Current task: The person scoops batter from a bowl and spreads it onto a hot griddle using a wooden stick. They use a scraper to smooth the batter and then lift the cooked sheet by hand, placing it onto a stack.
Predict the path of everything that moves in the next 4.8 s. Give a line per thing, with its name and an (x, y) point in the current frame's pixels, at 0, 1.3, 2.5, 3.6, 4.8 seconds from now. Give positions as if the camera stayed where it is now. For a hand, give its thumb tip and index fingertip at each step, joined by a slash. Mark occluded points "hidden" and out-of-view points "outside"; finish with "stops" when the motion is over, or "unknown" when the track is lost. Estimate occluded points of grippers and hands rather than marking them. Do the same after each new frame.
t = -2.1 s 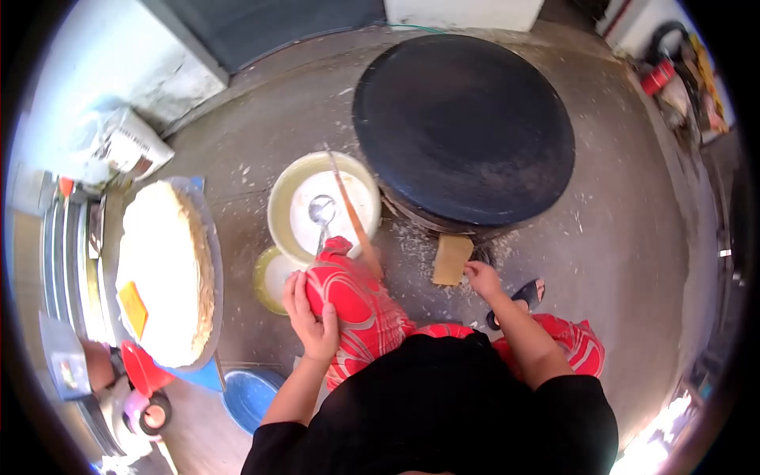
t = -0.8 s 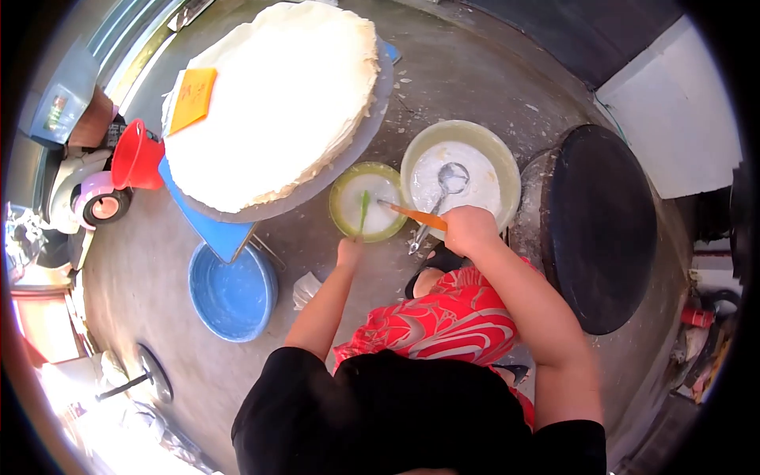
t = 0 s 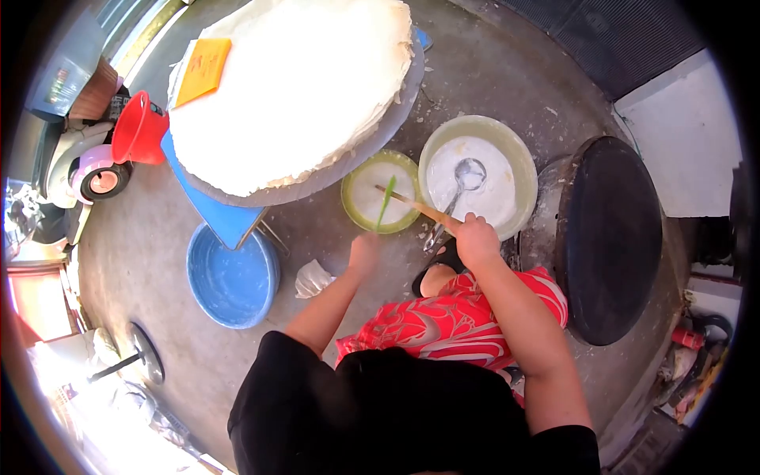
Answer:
long wooden spreading stick: (437, 215) (451, 224) (624, 286) (642, 295) (642, 304)
metal ladle: (454, 201) (454, 201) (460, 189) (438, 176) (515, 170)
green plastic brush: (384, 208) (384, 218) (430, 250) stops
left hand: (376, 234)/(375, 239) (371, 246)/(368, 246) (450, 214)/(442, 212) (436, 200)/(430, 199) (527, 213)/(526, 218)
right hand: (458, 239)/(452, 225) (469, 239)/(461, 227) (589, 353)/(595, 338) (575, 354)/(583, 338) (569, 358)/(573, 352)

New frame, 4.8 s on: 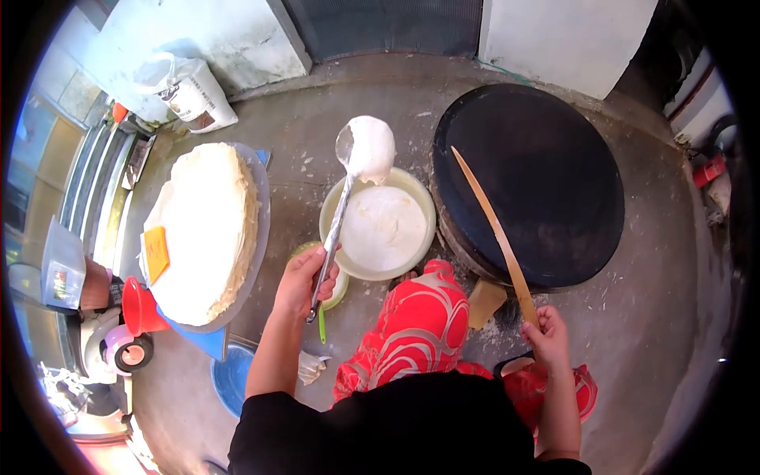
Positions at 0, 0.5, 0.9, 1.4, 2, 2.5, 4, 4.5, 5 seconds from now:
long wooden spreading stick: (501, 237) (527, 202) (506, 184) (512, 184) (511, 169) (502, 156) (544, 134) (535, 147) (570, 152)
metal ladle: (338, 214) (439, 146) (455, 158) (463, 157) (484, 84) (437, 116) (385, 245) stops
left hand: (321, 249)/(338, 249) (428, 175)/(439, 174) (449, 184)/(452, 181) (455, 183)/(457, 176) (459, 103)/(482, 104) (395, 170)/(421, 151) (365, 266)/(377, 260) stops
right hand: (526, 324)/(530, 315) (551, 279)/(557, 252) (532, 238)/(532, 212) (535, 239)/(537, 216) (536, 214)/(528, 189) (525, 202)/(525, 182) (552, 176)/(556, 154) (538, 184)/(548, 163) (571, 197)/(579, 175)

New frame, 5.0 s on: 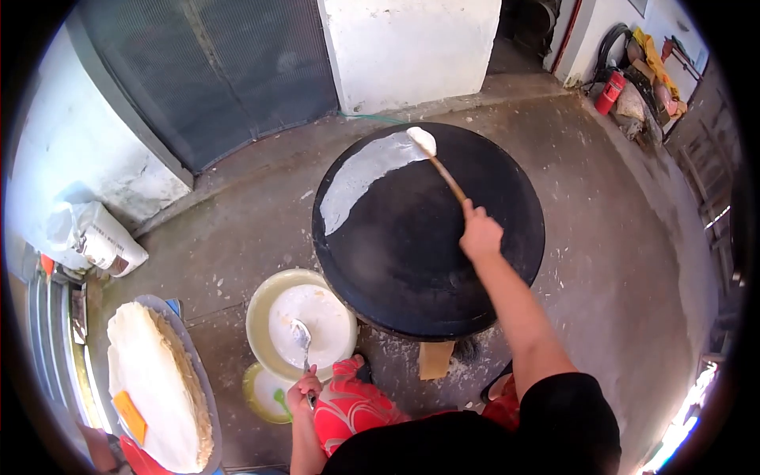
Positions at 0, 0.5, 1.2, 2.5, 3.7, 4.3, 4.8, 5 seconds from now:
long wooden spreading stick: (452, 184) (459, 197) (495, 191) (484, 204) (438, 229) (424, 253) (428, 265) (404, 313)
metal ladle: (305, 357) (303, 358) (296, 359) (280, 353) (277, 354) (277, 353) (272, 353) (271, 355)
left hand: (304, 377)/(311, 369) (302, 374)/(309, 366) (297, 375)/(304, 367) (280, 371)/(286, 358) (278, 368)/(287, 360) (275, 366)/(289, 359) (271, 367)/(284, 360) (269, 368)/(281, 361)
right hand: (470, 229)/(471, 202) (464, 244)/(475, 213) (501, 233)/(508, 209) (507, 230)/(502, 222) (458, 249)/(453, 238) (453, 273)/(446, 262) (455, 291)/(449, 282) (438, 341)/(434, 328)

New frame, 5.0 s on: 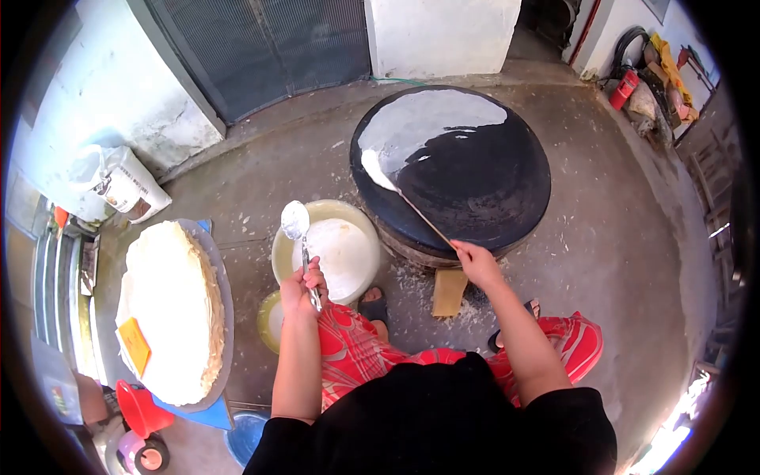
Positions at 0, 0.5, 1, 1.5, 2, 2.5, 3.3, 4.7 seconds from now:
long wooden spreading stick: (430, 223) (367, 193) (361, 205) (392, 225) (403, 250) (417, 256) (474, 263) (554, 205)
metal ladle: (305, 253) (295, 257) (289, 260) (290, 263) (293, 264) (298, 263) (310, 257) (333, 243)
left hand: (301, 267)/(315, 258) (292, 269)/(306, 263) (288, 274)/(300, 266) (287, 275)/(299, 268) (292, 273)/(304, 268) (299, 272)/(307, 266) (308, 264)/(317, 259) (330, 253)/(338, 247)
right hand: (459, 251)/(455, 241) (379, 238)/(386, 211) (361, 249)/(371, 220) (384, 266)/(401, 234) (399, 299)/(415, 266) (420, 293)/(426, 260) (482, 296)/(481, 273) (564, 234)/(560, 216)

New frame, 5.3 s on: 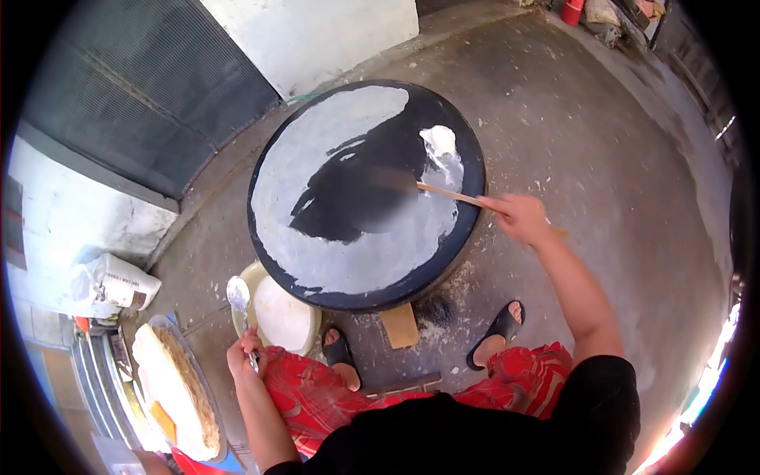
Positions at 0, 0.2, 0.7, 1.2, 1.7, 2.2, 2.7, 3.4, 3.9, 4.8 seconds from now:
long wooden spreading stick: (465, 198) (473, 144) (452, 117) (458, 158) (461, 160) (392, 171) (362, 202) (342, 231) (321, 268) (392, 207)
metal ladle: (246, 323) (245, 319) (249, 310) (247, 317) (240, 329) (235, 334) (236, 332) (237, 334) stops
left hand: (245, 332)/(248, 328) (245, 331)/(249, 326) (246, 324)/(254, 317) (245, 331)/(253, 323) (239, 340)/(247, 333) (236, 345)/(243, 338) stops
right hand: (509, 211)/(491, 189) (509, 169)/(488, 149) (475, 132)/(459, 120) (471, 168)/(465, 157) (465, 184)/(464, 177) (407, 187)/(403, 178) (379, 213)/(373, 204) (368, 238)/(361, 231) (349, 292)/(337, 278) (417, 246)/(410, 224)

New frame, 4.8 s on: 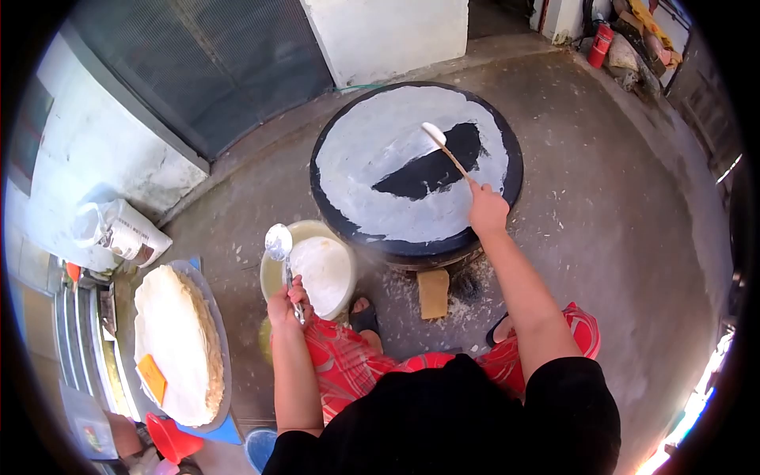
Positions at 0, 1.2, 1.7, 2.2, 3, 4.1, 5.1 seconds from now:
long wooden spreading stick: (462, 170) (507, 171) (499, 187) (494, 184) (466, 216) (466, 221) (492, 215)
right hand: (478, 204)/(473, 186) (516, 183)/(512, 175) (516, 199)/(510, 194) (505, 208)/(502, 201) (482, 229)/(475, 213) (483, 256)/(479, 234) (505, 236)/(504, 225)

